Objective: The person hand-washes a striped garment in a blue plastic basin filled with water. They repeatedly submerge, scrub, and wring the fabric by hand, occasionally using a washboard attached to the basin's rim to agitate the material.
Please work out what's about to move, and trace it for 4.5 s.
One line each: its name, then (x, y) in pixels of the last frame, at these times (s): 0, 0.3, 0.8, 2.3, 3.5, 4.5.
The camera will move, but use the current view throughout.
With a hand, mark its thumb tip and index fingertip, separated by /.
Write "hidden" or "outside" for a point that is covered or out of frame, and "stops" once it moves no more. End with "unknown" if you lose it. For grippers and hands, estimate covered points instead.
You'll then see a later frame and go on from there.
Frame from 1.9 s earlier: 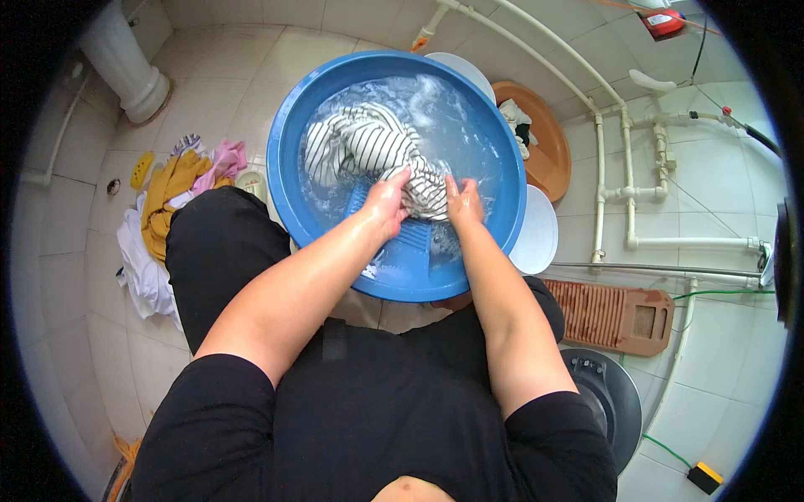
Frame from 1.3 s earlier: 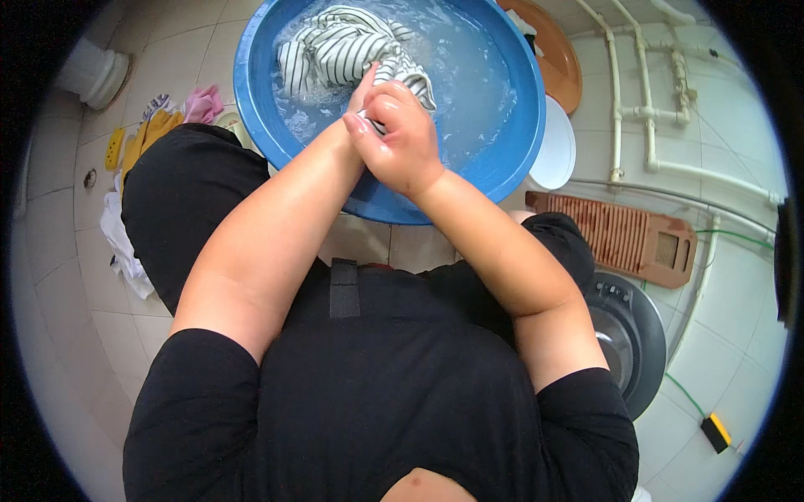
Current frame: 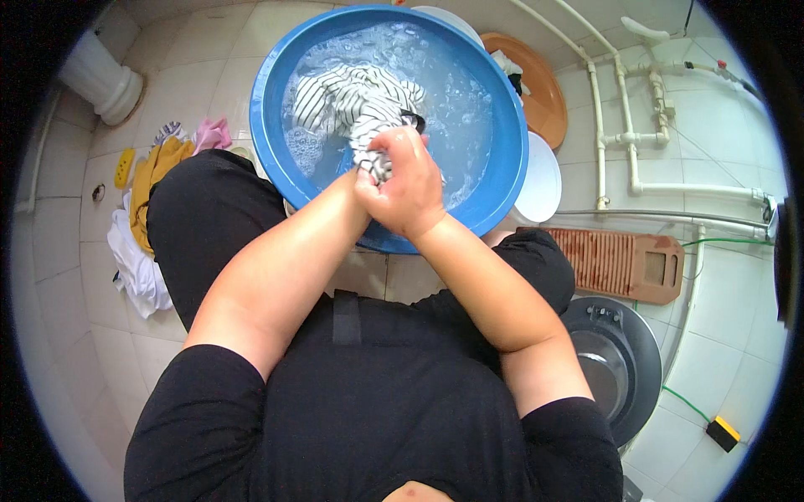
black-and-white striped garment: (364, 107) (383, 113) (389, 106) (384, 111) (385, 99) (433, 96)
left hand: (408, 124)/(432, 127) (416, 128)/(430, 134) (420, 128)/(417, 134) (388, 117)/(398, 123) (384, 114)/(404, 124) (359, 78)/(381, 83)
right hand: (368, 169)/(380, 144) (452, 125)/(467, 114) (451, 142)/(447, 142) (439, 129)/(451, 130) (401, 111)/(405, 117) (380, 137)/(390, 124)

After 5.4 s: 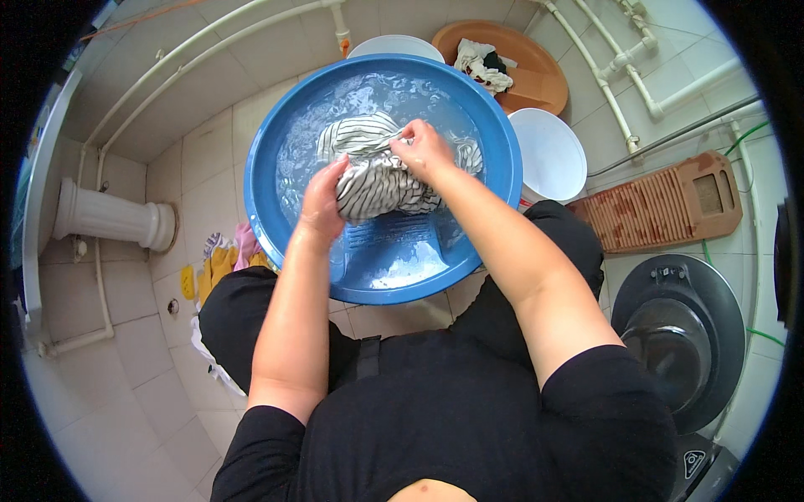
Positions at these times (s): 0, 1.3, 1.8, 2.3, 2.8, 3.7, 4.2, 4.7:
black-and-white striped garment: (377, 169) (390, 187) (399, 196) (408, 205) (395, 190) (410, 205) (394, 189) (405, 188)
left hand: (339, 156)/(360, 167) (328, 157)/(340, 149) (326, 160)/(359, 156) (358, 163)/(378, 162) (333, 167)/(334, 166) (362, 166)/(381, 165) (349, 166)/(374, 159) (373, 197)/(332, 154)
right hand: (393, 142)/(404, 138) (399, 157)/(385, 135) (358, 161)/(358, 158) (356, 162)/(374, 165) (373, 151)/(376, 128) (363, 154)/(380, 156) (401, 110)/(414, 111) (420, 153)/(423, 133)

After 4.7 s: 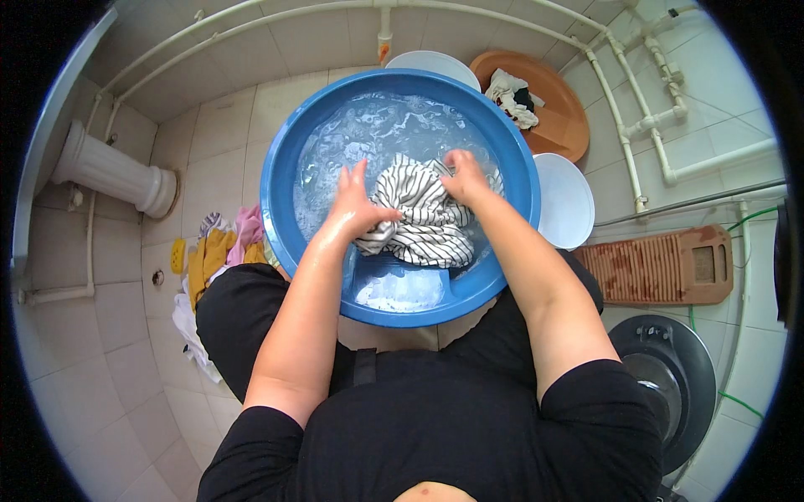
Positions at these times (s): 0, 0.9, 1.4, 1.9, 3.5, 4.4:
black-and-white striped garment: (421, 211) (395, 232) (414, 207) (428, 202) (390, 207) (418, 167)
left hand: (390, 215)/(357, 162) (354, 166)/(380, 173) (365, 182)/(345, 183) (354, 183)/(373, 179) (363, 180)/(382, 178) (408, 227)/(361, 161)
right hand: (440, 177)/(447, 158) (366, 184)/(374, 165) (428, 185)/(447, 169) (358, 222)/(356, 209) (381, 178)/(390, 165) (445, 97)/(449, 85)

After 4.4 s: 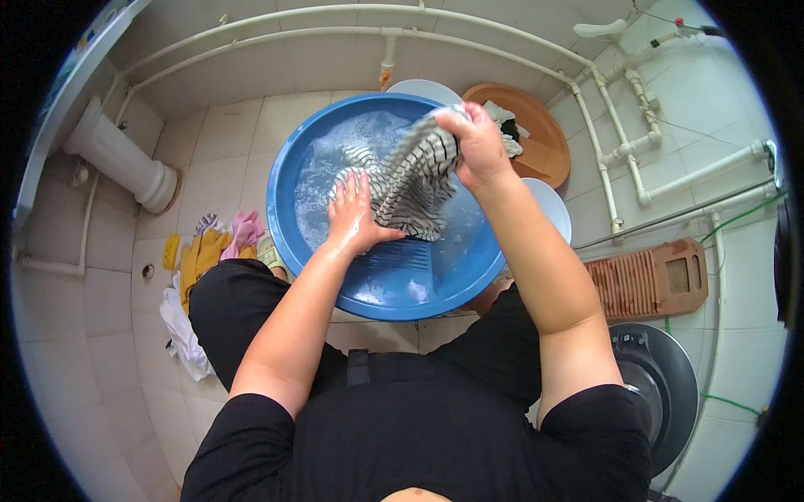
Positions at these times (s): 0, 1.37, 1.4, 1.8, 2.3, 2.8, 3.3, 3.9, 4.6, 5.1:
black-and-white striped garment: (412, 178) (421, 207) (419, 204) (409, 202) (396, 226) (386, 236) (387, 235) (395, 205) (408, 180) (390, 197)
left hand: (399, 234)/(361, 172) (390, 194)/(417, 183) (388, 192)/(415, 179) (376, 183)/(401, 173) (379, 201)/(392, 194) (375, 204)/(383, 203) (373, 204)/(384, 204) (360, 175)/(382, 176) (338, 180)/(328, 169) (395, 210)/(389, 195)
right hand: (440, 117)/(443, 108) (488, 172)/(429, 161) (492, 169)/(431, 159) (462, 156)/(438, 160) (404, 212)/(406, 211) (389, 240)/(398, 232) (392, 240)/(400, 231) (451, 172)/(430, 178) (495, 163)/(502, 164) (434, 217)/(449, 197)

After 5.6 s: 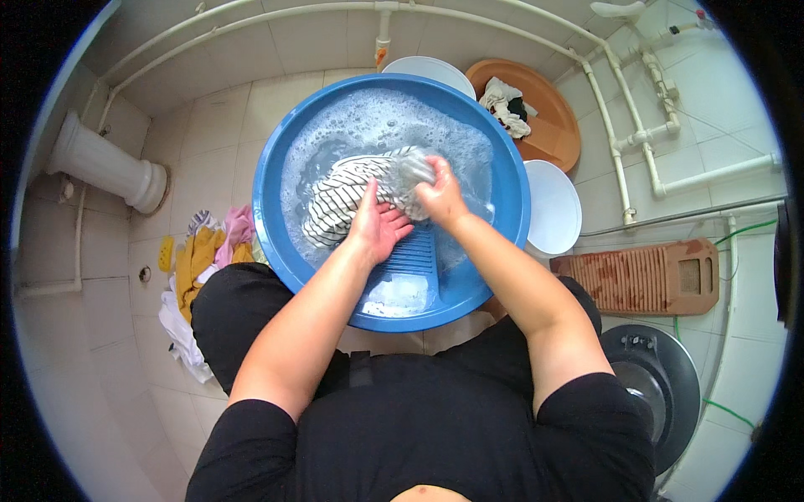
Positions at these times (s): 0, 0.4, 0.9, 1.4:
black-and-white striped garment: (364, 186) (355, 195) (369, 183) (391, 144)
left hand: (372, 180)/(393, 203) (377, 195)/(391, 186) (368, 215)/(367, 182) (373, 212)/(335, 152)
right hand: (419, 187)/(421, 163) (386, 217)/(385, 201) (430, 197)/(441, 180) (412, 116)/(390, 98)

